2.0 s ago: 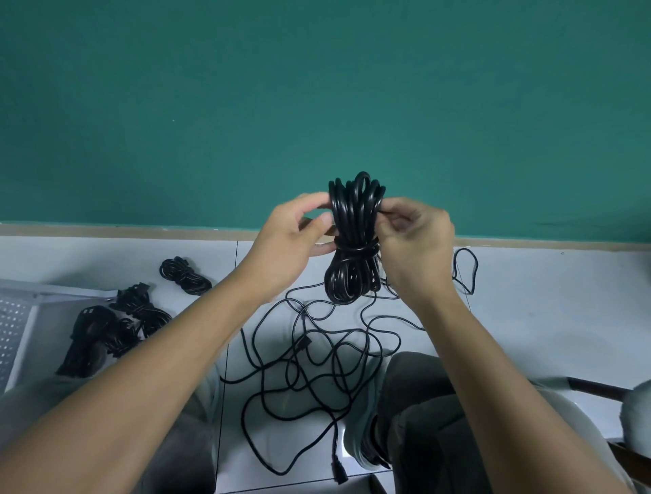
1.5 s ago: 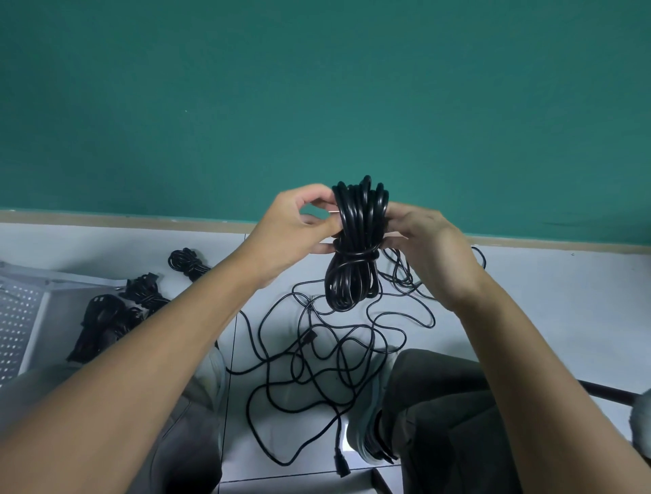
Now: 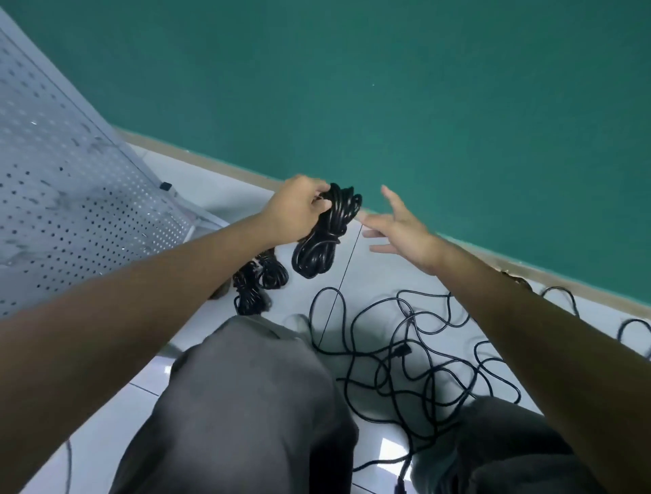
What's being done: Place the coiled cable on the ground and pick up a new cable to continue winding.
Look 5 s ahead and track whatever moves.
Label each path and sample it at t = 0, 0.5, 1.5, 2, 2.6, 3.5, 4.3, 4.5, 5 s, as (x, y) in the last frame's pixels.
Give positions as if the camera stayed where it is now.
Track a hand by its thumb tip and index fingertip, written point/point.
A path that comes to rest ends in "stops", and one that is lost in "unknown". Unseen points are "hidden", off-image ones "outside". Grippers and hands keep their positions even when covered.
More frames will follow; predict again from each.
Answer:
tied black cable bundle: (325, 231) (281, 258) (289, 255) (289, 255) (289, 255) hidden hidden hidden hidden
long black power cable: (397, 372) (397, 372) (371, 385) (377, 360) (552, 414) hidden hidden hidden hidden
left hand: (322, 201)/(324, 192) (279, 239)/(271, 237) (328, 262)/(320, 258) (349, 266)/(341, 266) outside unknown
right hand: (357, 217)/(379, 186) (366, 286)/(368, 272) (355, 333)/(347, 329) (362, 282)/(363, 299) unknown

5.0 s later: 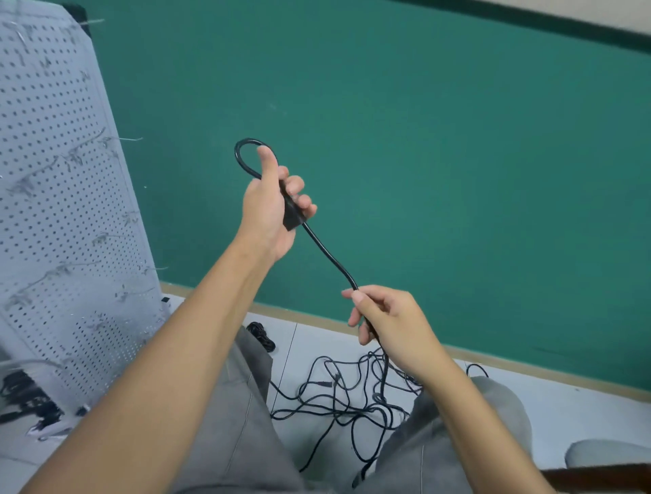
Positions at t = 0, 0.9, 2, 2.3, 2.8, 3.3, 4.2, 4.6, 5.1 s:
long black power cable: (341, 270) (341, 295) (328, 302) (298, 278) (313, 287) (328, 317) (333, 311) (315, 293) (283, 272)
left hand: (262, 146)/(281, 179) (366, 294)/(360, 308) (344, 287)/(342, 315) (308, 252)/(306, 274) (320, 278)/(309, 297) (355, 315)/(344, 329) (351, 298)/(361, 317) (336, 279)/(332, 298) (293, 252)/(291, 272)
right hand: (356, 293)/(346, 309) (363, 267)/(378, 270) (338, 310)/(338, 307) (317, 342)/(307, 346) (332, 335)/(319, 322) (346, 310)/(360, 314) (348, 308)/(354, 312) (328, 331)/(344, 305) (299, 360)/(300, 360)

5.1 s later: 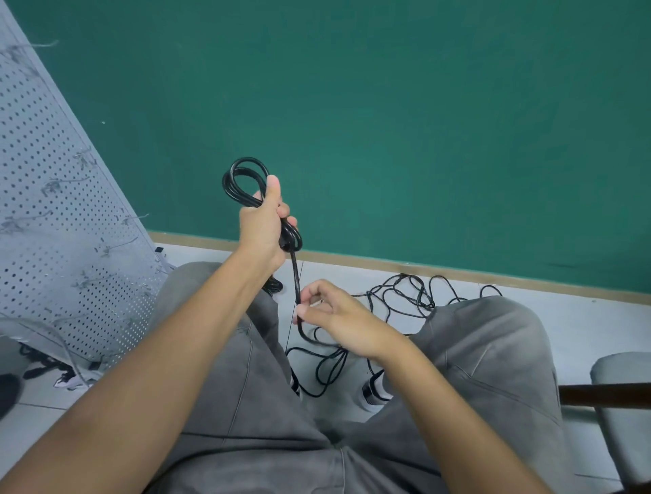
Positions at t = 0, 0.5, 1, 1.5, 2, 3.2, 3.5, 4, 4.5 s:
long black power cable: (267, 204) (295, 231) (297, 235) (311, 246) (314, 235) (320, 254) (294, 226) (319, 252) (327, 259)
left hand: (277, 178)/(277, 202) (306, 208)/(303, 241) (324, 221)/(317, 241) (330, 229)/(341, 243) (340, 216)/(332, 238) (346, 235)/(340, 258) (326, 223)/(311, 226) (342, 245)/(359, 248) (358, 260)/(353, 267)
right hand: (298, 306)/(300, 305) (329, 250)/(322, 258) (342, 251)/(339, 251) (329, 248)/(338, 242) (328, 238)/(336, 244) (330, 257)/(355, 246) (350, 283)/(346, 282) (338, 252)/(339, 253) (355, 233)/(367, 227)

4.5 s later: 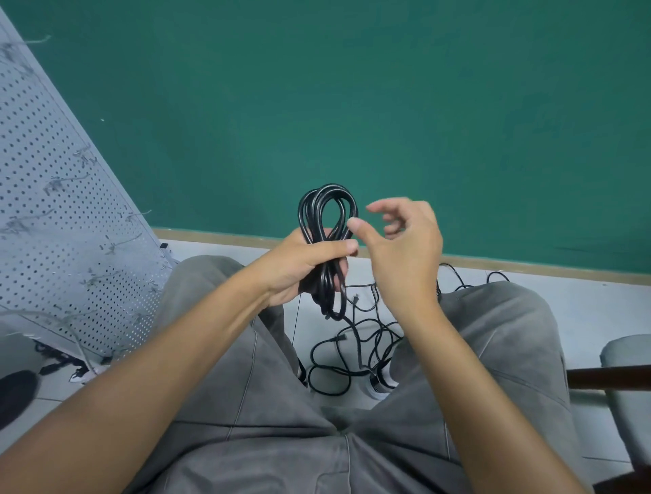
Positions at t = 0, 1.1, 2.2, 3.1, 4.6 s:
long black power cable: (328, 247) (372, 254) (360, 219) (291, 177) (335, 218)
left hand: (359, 248)/(354, 255) (413, 257)/(410, 274) (393, 208)/(373, 222) (305, 157)/(305, 181) (366, 229)/(370, 222)
right hand: (355, 220)/(367, 214) (380, 160)/(372, 170) (412, 138)/(366, 158) (326, 234)/(311, 236) (366, 192)/(365, 185)

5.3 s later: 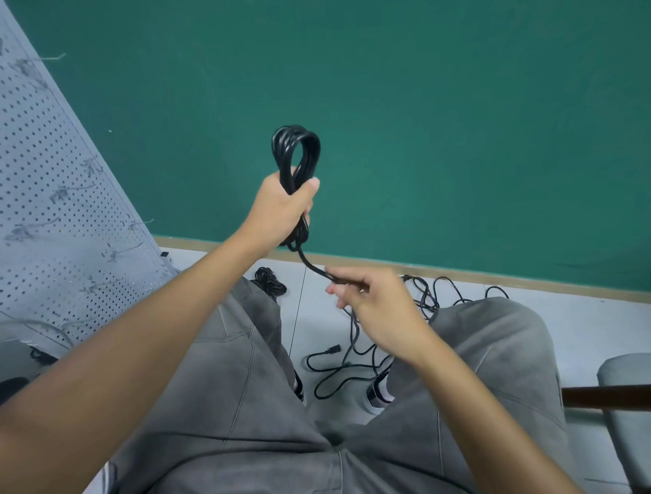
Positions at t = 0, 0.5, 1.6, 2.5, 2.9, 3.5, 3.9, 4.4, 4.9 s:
long black power cable: (296, 185) (329, 235) (326, 236) (312, 231) (322, 248) (328, 252) (324, 248) (283, 211) (316, 252)
left hand: (313, 183)/(301, 195) (363, 233)/(344, 245) (351, 239)/(357, 240) (338, 220)/(319, 241) (350, 244)/(338, 253) (352, 248)/(360, 247) (358, 262)/(359, 254) (305, 201)/(295, 214) (335, 237)/(335, 261)
right hand: (335, 286)/(322, 275) (349, 236)/(367, 239) (338, 227)/(354, 231) (353, 258)/(350, 251) (345, 242)/(357, 247) (353, 242)/(351, 234) (347, 223)/(357, 228) (317, 308)/(313, 313) (333, 264)/(355, 254)

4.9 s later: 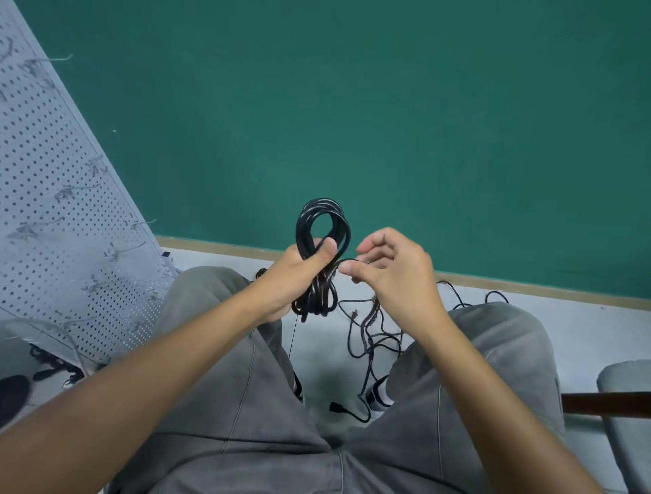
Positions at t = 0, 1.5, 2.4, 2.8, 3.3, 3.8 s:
long black power cable: (319, 255) (300, 213) (343, 252) (319, 236) (342, 251) (299, 210)
left hand: (339, 240)/(338, 264) (322, 201)/(319, 211) (372, 269)/(364, 264) (350, 248)/(339, 244) (375, 260)/(370, 255) (323, 195)/(315, 209)
right hand: (337, 267)/(358, 257) (342, 274)/(309, 299) (363, 264)/(371, 264) (380, 259)/(373, 255) (358, 238)/(374, 245) (327, 303)/(322, 288)

